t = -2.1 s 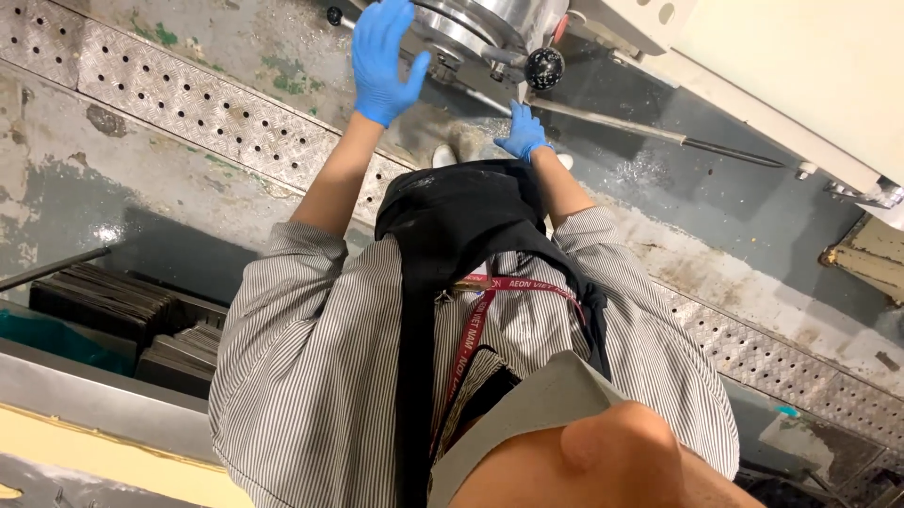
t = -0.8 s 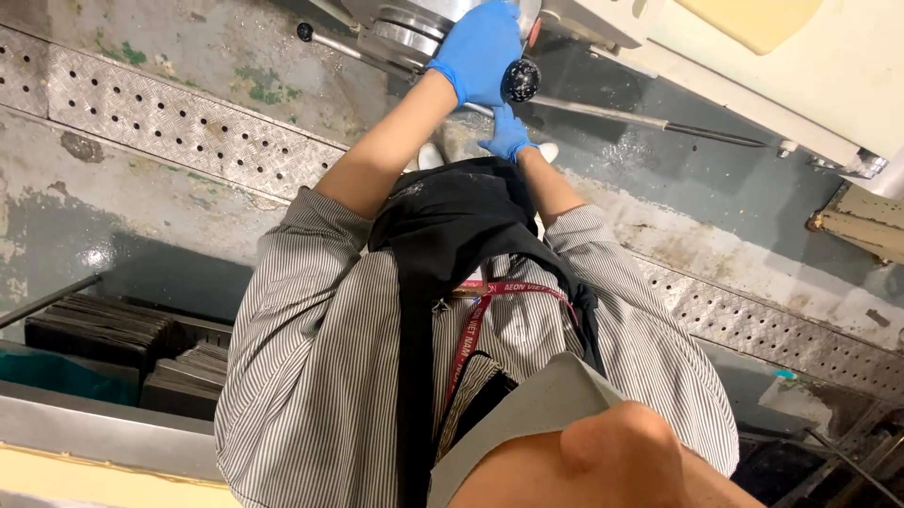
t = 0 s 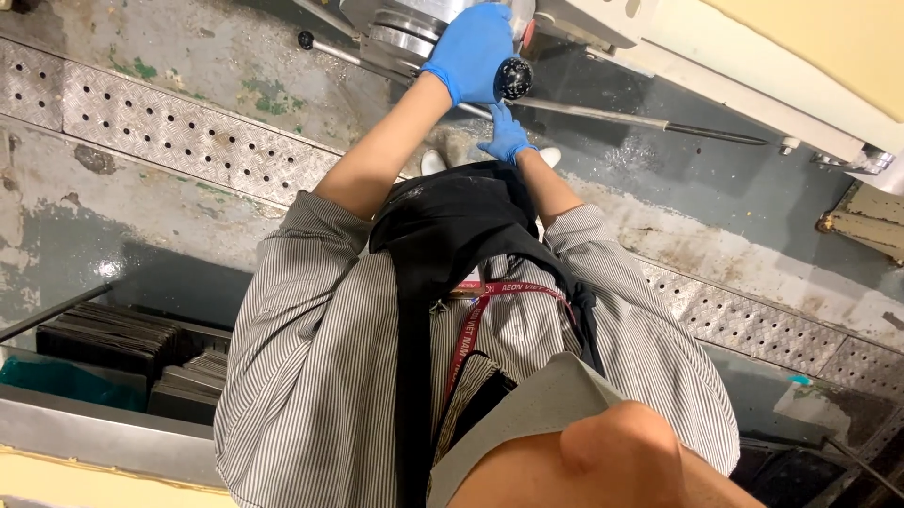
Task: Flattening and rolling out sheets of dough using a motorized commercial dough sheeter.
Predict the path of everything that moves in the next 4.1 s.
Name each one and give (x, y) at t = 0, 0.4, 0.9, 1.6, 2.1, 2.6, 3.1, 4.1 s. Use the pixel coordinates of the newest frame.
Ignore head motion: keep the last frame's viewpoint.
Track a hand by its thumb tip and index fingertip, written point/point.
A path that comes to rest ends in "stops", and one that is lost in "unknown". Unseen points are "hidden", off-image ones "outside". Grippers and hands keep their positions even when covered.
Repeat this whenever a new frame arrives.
right hand: (477, 146)/(491, 96) (478, 145)/(492, 99) (485, 124)/(500, 124) (489, 123)/(501, 120) (488, 121)/(497, 114) stops

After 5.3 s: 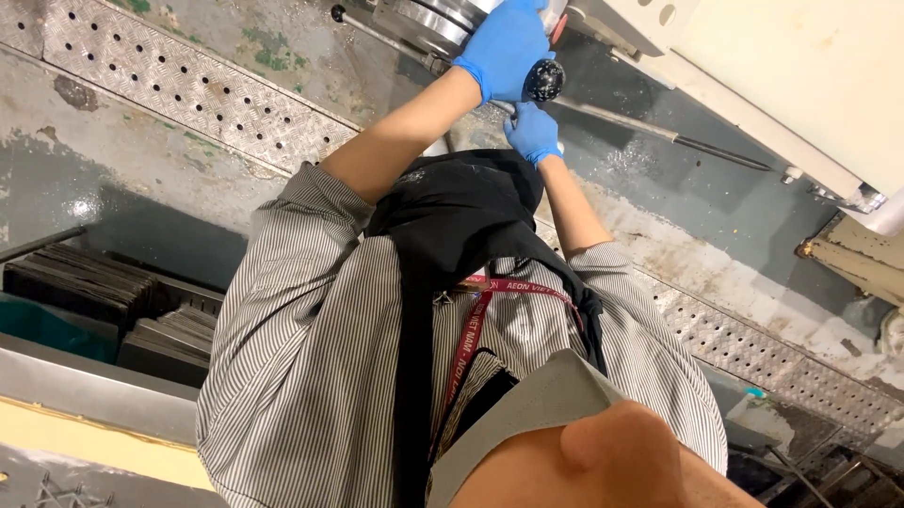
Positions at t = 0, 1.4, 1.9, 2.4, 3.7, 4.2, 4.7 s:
metal control lever bar with black ball ends: (431, 65) (342, 82) (342, 82) (342, 82) (342, 82) (342, 82) (363, 137)
left hand: (548, 64)/(530, 55) (526, 103)/(555, 72) outside unknown

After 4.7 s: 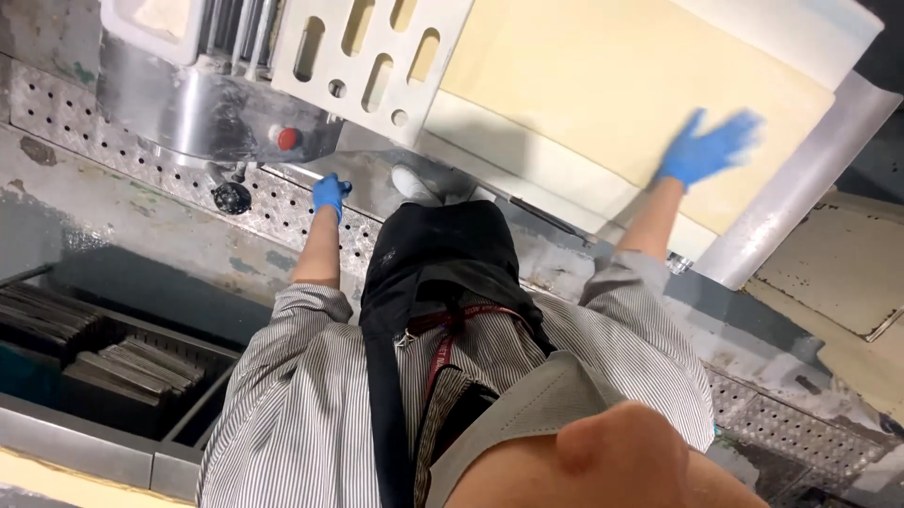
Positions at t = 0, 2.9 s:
metal control lever bar with black ball ends: (268, 167) (173, 120)
left hand: (338, 170)/(345, 176) (391, 119)/(381, 95)
right hand: (688, 107)/(736, 107) (404, 77)/(419, 27)

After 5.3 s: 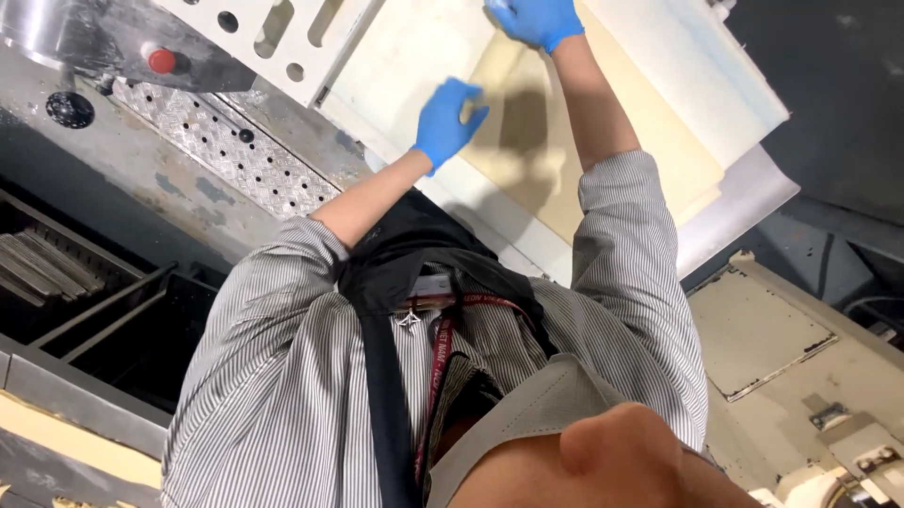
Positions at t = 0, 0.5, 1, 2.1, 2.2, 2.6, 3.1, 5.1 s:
pale yellow dough sheet: (544, 113) (555, 114) (619, 131) (561, 102) (557, 103) (549, 108) (553, 106) (522, 66)
metal control lever bar with black ball ends: (181, 93) (181, 93) (193, 53) (154, 46) stops
left hand: (479, 104)/(470, 81) (508, 137)/(503, 101) (249, 98)/(250, 105) (495, 107)/(486, 62) (487, 97)/(484, 61) (462, 98)/(458, 73) (491, 116)/(482, 69) (399, 108)/(408, 92)
right hand: (488, 6)/(513, 13) (519, 29)/(539, 41) (566, 77)/(587, 94) unknown

